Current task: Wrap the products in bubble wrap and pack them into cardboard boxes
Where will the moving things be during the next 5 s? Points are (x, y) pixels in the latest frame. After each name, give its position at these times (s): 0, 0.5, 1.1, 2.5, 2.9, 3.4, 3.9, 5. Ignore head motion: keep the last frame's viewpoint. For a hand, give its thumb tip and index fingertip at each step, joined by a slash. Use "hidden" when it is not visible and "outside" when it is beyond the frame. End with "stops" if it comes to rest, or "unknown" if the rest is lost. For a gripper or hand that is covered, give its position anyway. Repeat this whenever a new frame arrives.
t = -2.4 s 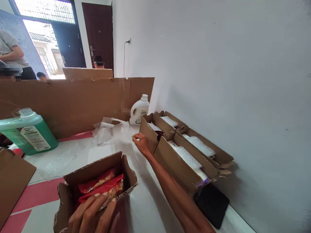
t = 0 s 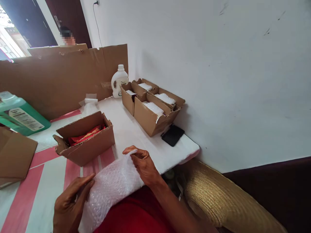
bubble wrap sheet: (112, 186) (108, 180) (98, 175) (101, 175) (103, 174) (101, 184) (104, 191) (100, 181)
left hand: (93, 184)/(93, 177) (100, 177)/(101, 168) (76, 201)/(82, 190) (94, 173)/(92, 159) (93, 201)/(86, 184) (83, 200)/(68, 182) (66, 229)/(78, 206) (70, 210)/(68, 211)
right hand: (128, 156)/(126, 157) (120, 163)/(114, 161) (122, 154)/(119, 154) (76, 208)/(70, 193) (77, 203)/(80, 176) (121, 165)/(124, 148) (141, 193)/(129, 172) (138, 167)/(138, 170)

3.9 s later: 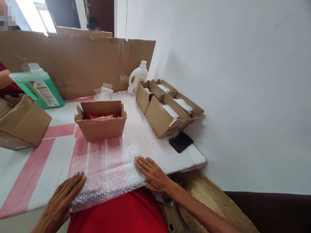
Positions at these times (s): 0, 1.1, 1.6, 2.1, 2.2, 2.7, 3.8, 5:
bubble wrap sheet: (107, 175) (106, 165) (104, 166) (104, 164) (106, 161) (105, 163) (121, 158) (132, 155)
left hand: (68, 198)/(83, 181) (76, 182)/(73, 183) (78, 176)/(68, 169) (98, 189)/(100, 175) (97, 191)/(100, 177) (97, 188)/(101, 174) (108, 185)/(113, 178) (124, 163)/(124, 161)
right hand: (141, 185)/(134, 164) (143, 161)/(142, 164) (142, 160)/(143, 162) (126, 167)/(124, 159) (100, 183)/(98, 166) (138, 164)/(143, 148) (141, 155)/(135, 155) (138, 167)/(138, 170)

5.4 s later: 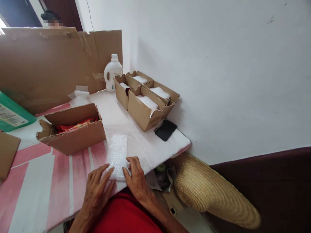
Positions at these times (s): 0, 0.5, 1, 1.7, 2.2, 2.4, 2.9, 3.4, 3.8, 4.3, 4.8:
bubble wrap sheet: (118, 157) (117, 155) (121, 156) (123, 159) (91, 132) (72, 110) (81, 127) (83, 129) (113, 91) stops
cardboard box with red snack bags: (73, 129) (73, 129) (73, 129) (73, 129) (73, 129) (73, 129) (73, 129) (73, 129) (75, 132) (115, 123) (115, 99)
left hand: (110, 177)/(112, 166) (111, 172)/(118, 167) (118, 161)/(121, 150) (119, 168)/(115, 153) (69, 142)/(73, 136) (49, 115)/(54, 118) (64, 129)/(61, 132) (70, 126)/(70, 125) (66, 151)/(62, 144) unknown
right hand: (128, 167)/(125, 158) (129, 169)/(123, 166) (126, 160)/(124, 153) (117, 150)/(122, 149) (86, 128)/(90, 125) (71, 108)/(74, 106) (84, 125)/(84, 121) (77, 123)/(82, 122) (94, 142)/(101, 126) (125, 148)/(133, 136) (119, 121)/(124, 110)

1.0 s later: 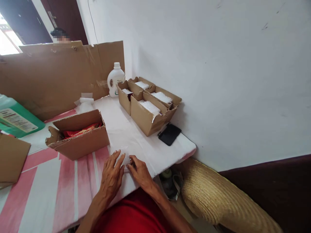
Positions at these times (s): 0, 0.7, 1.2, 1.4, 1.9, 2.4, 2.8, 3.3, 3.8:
bubble wrap sheet: (124, 162) (127, 165) (95, 138) (77, 117) (85, 133) (88, 134) (115, 98) stops
cardboard box with red snack bags: (79, 135) (79, 135) (79, 135) (79, 135) (79, 135) (79, 135) (80, 138) (118, 129) (118, 105)
left hand: (121, 166)/(124, 155) (122, 174)/(118, 159) (74, 148)/(77, 142) (57, 123)/(61, 125) (70, 136)/(66, 138) (75, 133)/(75, 131) (71, 156)/(67, 150) unknown
right hand: (129, 166)/(127, 159) (120, 155)/(124, 154) (90, 135)/(93, 132) (77, 115)/(79, 113) (88, 131)/(88, 127) (82, 129)/(86, 129) (97, 147)/(105, 132) (128, 154)/(135, 141) (121, 126)/(126, 116)

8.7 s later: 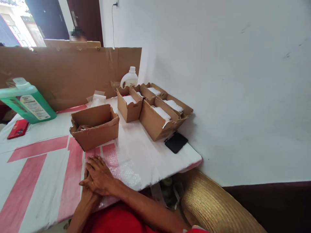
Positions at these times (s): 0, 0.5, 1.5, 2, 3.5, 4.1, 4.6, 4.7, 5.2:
bubble wrap sheet: (114, 178) (116, 175) (110, 182) (108, 175) (108, 173) (125, 161) (127, 161) stops
left hand: (102, 177)/(106, 164) (107, 177)/(97, 160) (86, 207)/(91, 197) (87, 187)/(85, 185) (96, 197)/(100, 188) (123, 186)/(129, 179) (122, 187)/(130, 180) stops
right hand: (77, 184)/(82, 162) (124, 161)/(126, 146) (137, 179)/(130, 176) (129, 168)/(131, 173) (114, 187)/(113, 186) (138, 156)/(134, 157) (143, 146)/(141, 147) (145, 146)/(142, 147) (130, 185)/(127, 179)

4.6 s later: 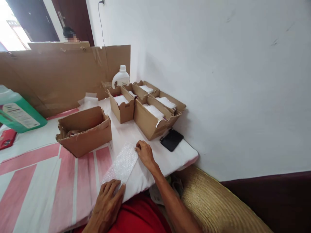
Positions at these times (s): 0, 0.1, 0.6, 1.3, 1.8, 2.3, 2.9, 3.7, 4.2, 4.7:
bubble wrap sheet: (121, 166) (122, 166) (123, 165) (125, 161) (125, 160) (126, 158) (126, 162) (126, 158) (80, 120) (88, 129)
left hand: (117, 195)/(125, 186) (117, 195)/(126, 186) (119, 196)/(124, 186) (115, 177)/(118, 166) (117, 167)/(116, 161) (122, 174)/(130, 168) (122, 159)/(123, 150) (118, 166)/(126, 159) (70, 121)/(72, 113) (55, 128)/(57, 122)
right hand: (138, 148)/(136, 149) (140, 147)/(137, 149) (126, 191)/(122, 185) (133, 176)/(129, 177) (138, 166)/(134, 168) (136, 167)/(135, 159) (135, 164)/(133, 161) (134, 162)/(130, 162) (88, 116)/(90, 120) (94, 128)/(95, 126)

